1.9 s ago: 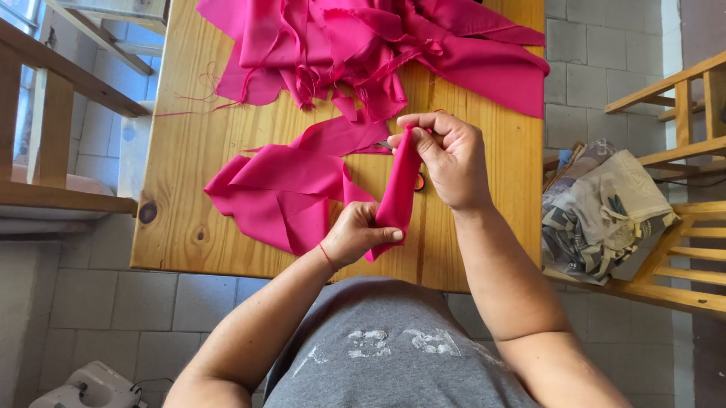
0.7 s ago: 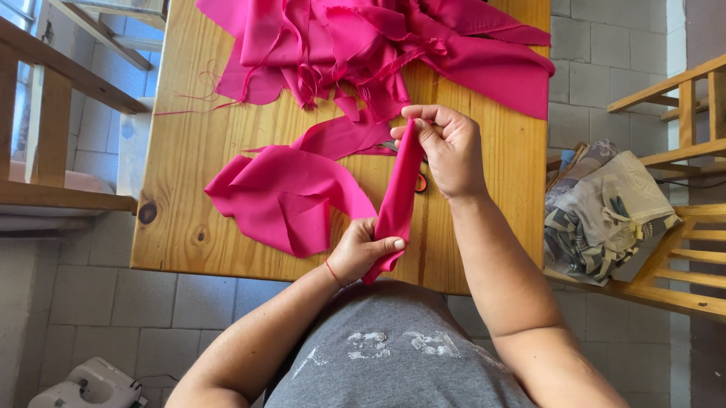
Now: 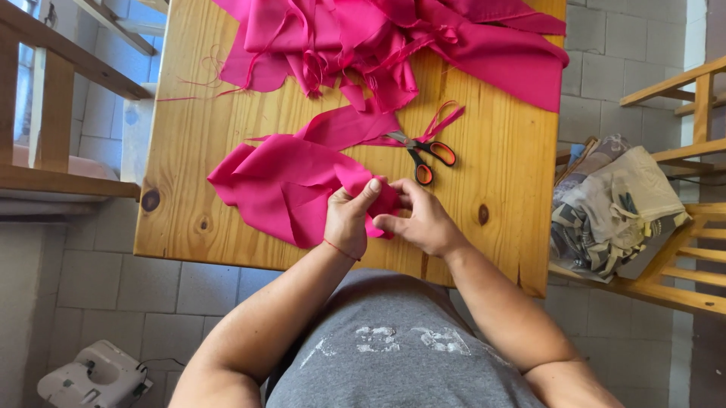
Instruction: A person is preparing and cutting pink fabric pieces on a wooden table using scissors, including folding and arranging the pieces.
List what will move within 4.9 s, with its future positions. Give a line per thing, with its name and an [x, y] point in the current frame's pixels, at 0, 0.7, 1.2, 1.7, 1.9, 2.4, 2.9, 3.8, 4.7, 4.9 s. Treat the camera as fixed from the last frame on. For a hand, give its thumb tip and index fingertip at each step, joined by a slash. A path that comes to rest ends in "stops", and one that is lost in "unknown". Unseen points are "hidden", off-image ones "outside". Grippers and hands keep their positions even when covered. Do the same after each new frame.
long pink fabric offcut: [312, 181] [311, 179] [317, 175] [321, 185] [320, 180] [322, 182] [334, 183] [344, 181] [336, 179] [329, 179]
tapered pink fabric panel: hidden hidden hidden hidden hidden outside outside outside [200, 62] [169, 123]
large pink fabric piece: [323, 23] [323, 23] [323, 23] [323, 23] [323, 23] outside outside [369, 41] stops
left hand: [383, 177]/[383, 178] [348, 162]/[351, 154] [317, 148]/[306, 144] [312, 188]/[310, 178] [310, 173]/[310, 171] [285, 31]/outside [380, 60]/[386, 59] outside [181, 72]/outside [148, 143]/[94, 70]
right hand: [371, 225]/[380, 191] [380, 216]/[387, 218] [411, 199]/[403, 206] [439, 173]/[424, 164] [433, 164]/[421, 156] [396, 163]/[390, 156] [400, 169]/[392, 160] [395, 175]/[389, 169] [401, 156]/[391, 149] [362, 175]/[363, 140]

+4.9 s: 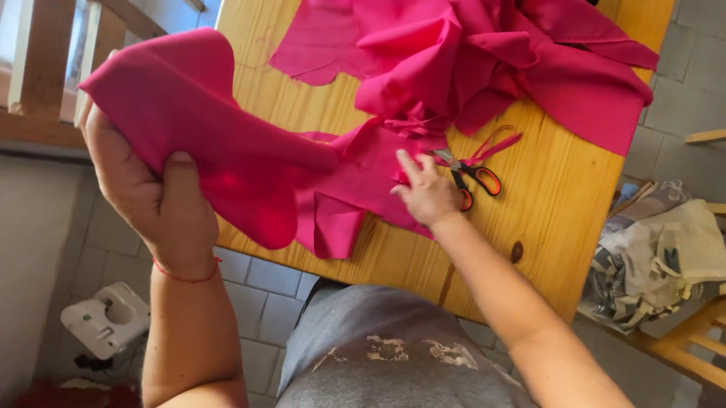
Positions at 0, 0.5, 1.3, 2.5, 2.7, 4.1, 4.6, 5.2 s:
long pink fabric offcut: [357, 187] [325, 174] [378, 102] [353, 100] stops
tapered pink fabric panel: [204, 130] [183, 204] [211, 161] [331, 198] [336, 206] [365, 226] [392, 202] [401, 193]
left hand: [178, 165]/[130, 87] [156, 244]/[112, 200] [189, 189]/[123, 132] [323, 270]/[304, 239] [317, 270]/[309, 248] [269, 219]/[254, 195] [239, 189]/[231, 189] [266, 222]/[276, 222]
right hand: [393, 190]/[401, 152] [377, 155]/[366, 146] [335, 175]/[336, 165] [439, 238]/[446, 209] [437, 245]/[458, 215] [489, 232]/[493, 218] [543, 210]/[551, 199] [557, 254]/[536, 237]

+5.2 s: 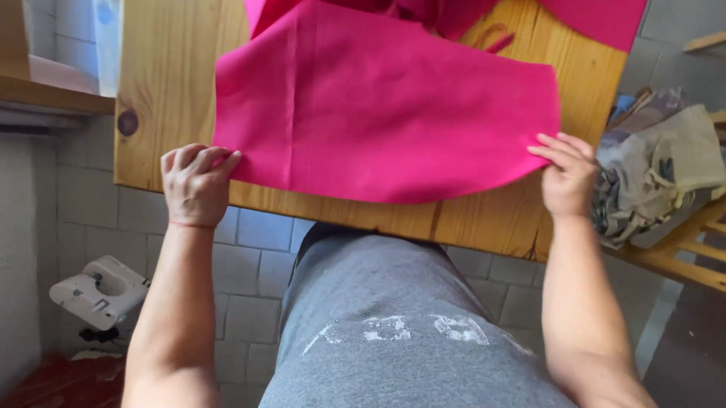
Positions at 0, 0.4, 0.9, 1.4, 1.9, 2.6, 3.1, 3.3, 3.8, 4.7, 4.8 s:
tapered pink fabric panel: [380, 108] [365, 137] [368, 141] [374, 146] [377, 143] [384, 141] [383, 140] [380, 143] stops
left hand: [228, 155]/[240, 155] [233, 181]/[243, 182] [282, 124]/[302, 112] [394, 71]/[398, 73] [392, 88]/[398, 74] [411, 75]/[421, 73] [419, 74]/[428, 75] [422, 88]/[415, 85] [405, 95]/[405, 87] [408, 95]/[406, 89] [417, 83]/[410, 87]
right hand: [555, 163]/[532, 146] [522, 189]/[501, 178] [507, 146]/[512, 134] [496, 120]/[502, 113] [503, 121]/[507, 115] [506, 118]/[503, 126] [509, 117]/[502, 128] [510, 122]/[504, 125] [506, 126]/[511, 119] stops

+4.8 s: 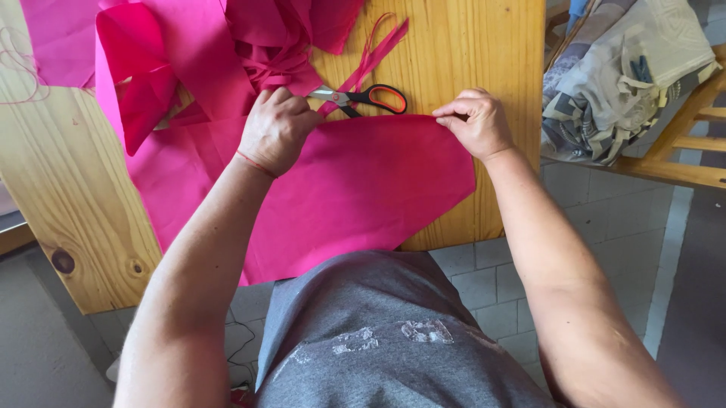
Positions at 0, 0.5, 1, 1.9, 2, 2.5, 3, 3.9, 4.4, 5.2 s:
long pink fabric offcut: [178, 66] [178, 66] [178, 66] [178, 66] [178, 66] [178, 66] [178, 66] [178, 66] [159, 85] outside
tapered pink fabric panel: [312, 193] [311, 196] [310, 196] [269, 213] [278, 212] [229, 262] outside hidden hidden hidden
left hand: [319, 118]/[314, 123] [320, 133]/[324, 136] [314, 131]/[317, 132] [389, 219]/[386, 198] [382, 265]/[341, 174] [202, 264]/[196, 247] outside outside [118, 116]/[130, 79] outside
right hand: [436, 119]/[435, 113] [447, 114]/[430, 123] [441, 117]/[432, 122] [364, 197]/[348, 192] [349, 209]/[336, 200] [287, 188]/[252, 149] [201, 145]/[174, 108] [222, 92]/[223, 92] [112, 7]/outside [224, 97]/[207, 59]

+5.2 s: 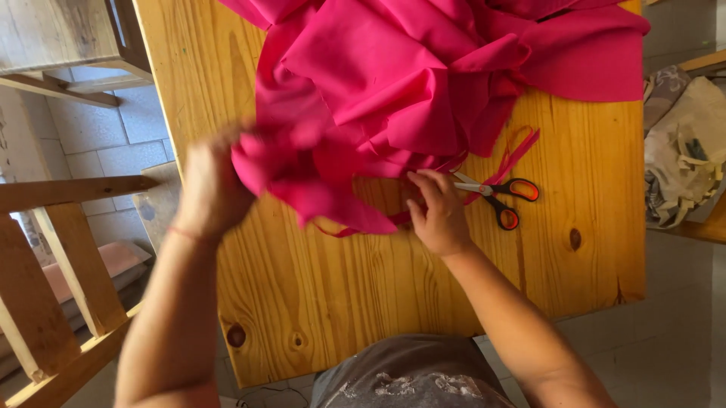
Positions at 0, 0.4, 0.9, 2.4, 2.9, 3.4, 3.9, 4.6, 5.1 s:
large pink fabric piece: [380, 68] [380, 68] [380, 68] [380, 68] [380, 68] [380, 68] [380, 68] [397, 113] [360, 193]
black and orange scissors: [493, 193] [493, 193] [493, 193] [483, 216] [518, 190] [480, 194] [480, 201] [550, 174] [518, 223]
bunch of thin pink fabric strips: [397, 215] [397, 215] [408, 222] [362, 234] [321, 231] [254, 104] hidden hidden hidden
left hand: [277, 159]/[278, 135] [286, 14]/outside [406, 222]/[403, 189] [363, 222]/[353, 228] [344, 245]/[332, 241] [244, 27]/[229, 30] unknown
right hand: [411, 201]/[409, 175] [437, 217]/[427, 197] [423, 217]/[422, 219] [492, 220]/[486, 211] [493, 196]/[507, 162] [471, 197]/[475, 190] [472, 203]/[482, 196] [536, 154]/[532, 167] unknown

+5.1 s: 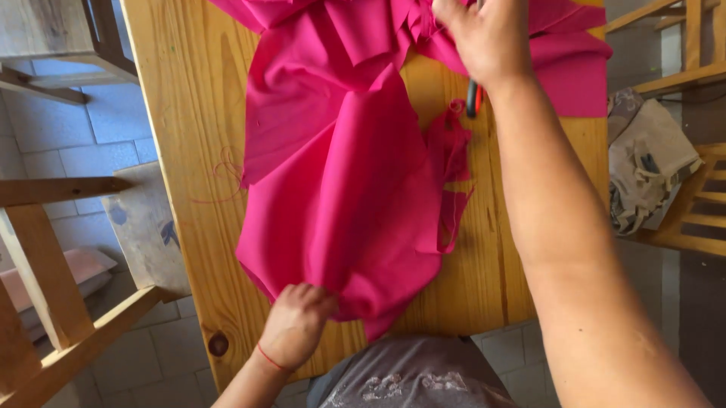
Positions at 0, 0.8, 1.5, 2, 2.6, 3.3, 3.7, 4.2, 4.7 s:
large pink fabric piece: [346, 198] [350, 230] [367, 251] [375, 240] [480, 203] [441, 213] [381, 245] [381, 244] [391, 259]
black and orange scissors: [496, 228] [451, 301] [600, 215] [506, 298] [657, 248] [684, 277] [582, 256] [435, 243] [635, 236]
small pink fabric scrap: [448, 170] [443, 254] [566, 200] [523, 266] hidden hidden hidden hidden hidden
left hand: [330, 311]/[331, 308] [290, 317]/[285, 324] [386, 379]/[385, 376] [516, 332]/[507, 318] [384, 318]/[385, 318] outside/[258, 393] [335, 369]/[327, 350] [270, 271]/[246, 271] [137, 376]/[130, 365]

